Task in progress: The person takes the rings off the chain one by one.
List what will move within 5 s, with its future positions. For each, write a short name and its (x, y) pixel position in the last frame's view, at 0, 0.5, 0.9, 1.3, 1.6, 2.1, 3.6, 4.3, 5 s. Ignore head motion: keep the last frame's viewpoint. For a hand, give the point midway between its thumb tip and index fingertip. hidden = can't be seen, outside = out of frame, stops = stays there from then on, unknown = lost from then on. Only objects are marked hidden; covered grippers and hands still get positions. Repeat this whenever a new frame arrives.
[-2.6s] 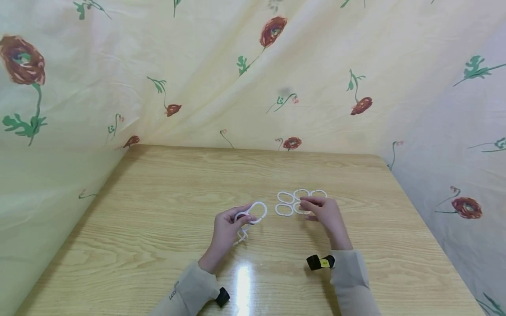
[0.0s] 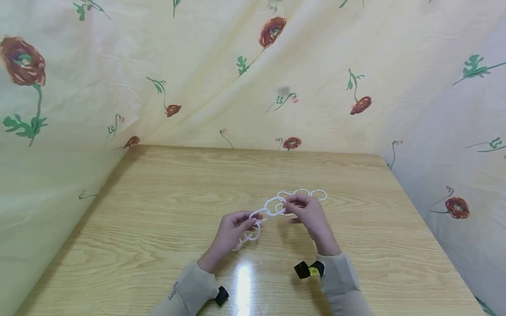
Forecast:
white plastic ring: (274, 206) (276, 204) (276, 205) (270, 206) (267, 205) (262, 206) (264, 203) (285, 196) (316, 193)
right hand: (293, 204) (293, 202) (292, 203) (285, 209) (282, 209) (278, 211) (281, 210) (301, 200) (330, 195)

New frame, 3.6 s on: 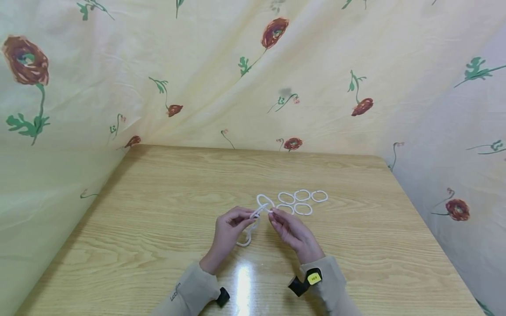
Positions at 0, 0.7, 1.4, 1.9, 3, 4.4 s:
white plastic ring: (266, 204) (287, 196) (318, 194) (321, 200) (321, 206) hidden
right hand: (282, 211) (303, 200) (332, 196) (339, 200) (337, 207) (316, 207)

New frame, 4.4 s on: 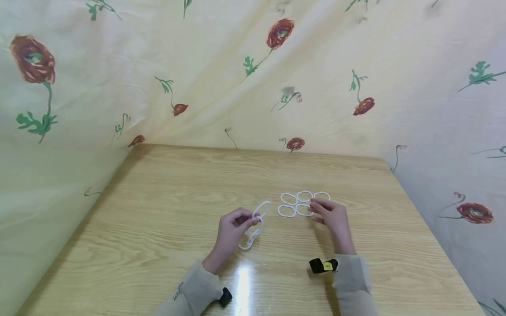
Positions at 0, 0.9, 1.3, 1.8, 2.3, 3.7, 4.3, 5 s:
left hand: (265, 219) (270, 220) (270, 219) (270, 220) (270, 221) (270, 222) (271, 220) (276, 227)
right hand: (320, 201) (284, 209) stops

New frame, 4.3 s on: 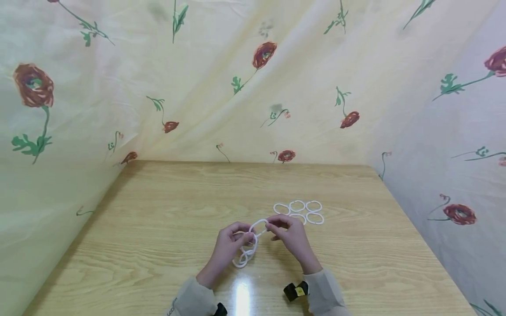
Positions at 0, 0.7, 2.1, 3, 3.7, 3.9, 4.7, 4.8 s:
white plastic ring: (259, 228) (260, 227) (267, 218) (264, 219) (263, 220) stops
right hand: (274, 225) (275, 223) (282, 217) (279, 220) (277, 222) (276, 222) stops

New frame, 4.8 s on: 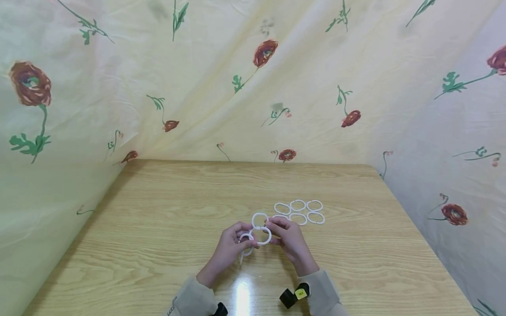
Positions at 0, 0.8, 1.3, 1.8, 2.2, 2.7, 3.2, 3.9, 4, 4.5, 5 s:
white plastic ring: (260, 221) (263, 219) (266, 217) (272, 215) (276, 217) (278, 222) (280, 228) (280, 232) stops
right hand: (274, 224) (276, 223) (279, 220) (287, 217) (291, 218) (294, 223) (295, 229) (295, 233) (295, 233) (298, 234) (289, 226)

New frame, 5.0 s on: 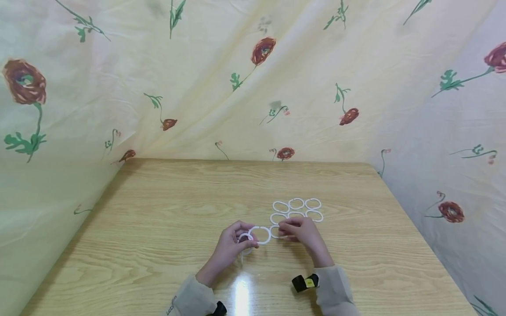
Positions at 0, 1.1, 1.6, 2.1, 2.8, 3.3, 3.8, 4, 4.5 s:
right hand: (288, 225) (276, 234) (279, 230) (281, 227) (286, 224) (286, 223) (286, 223) (284, 223) (281, 226)

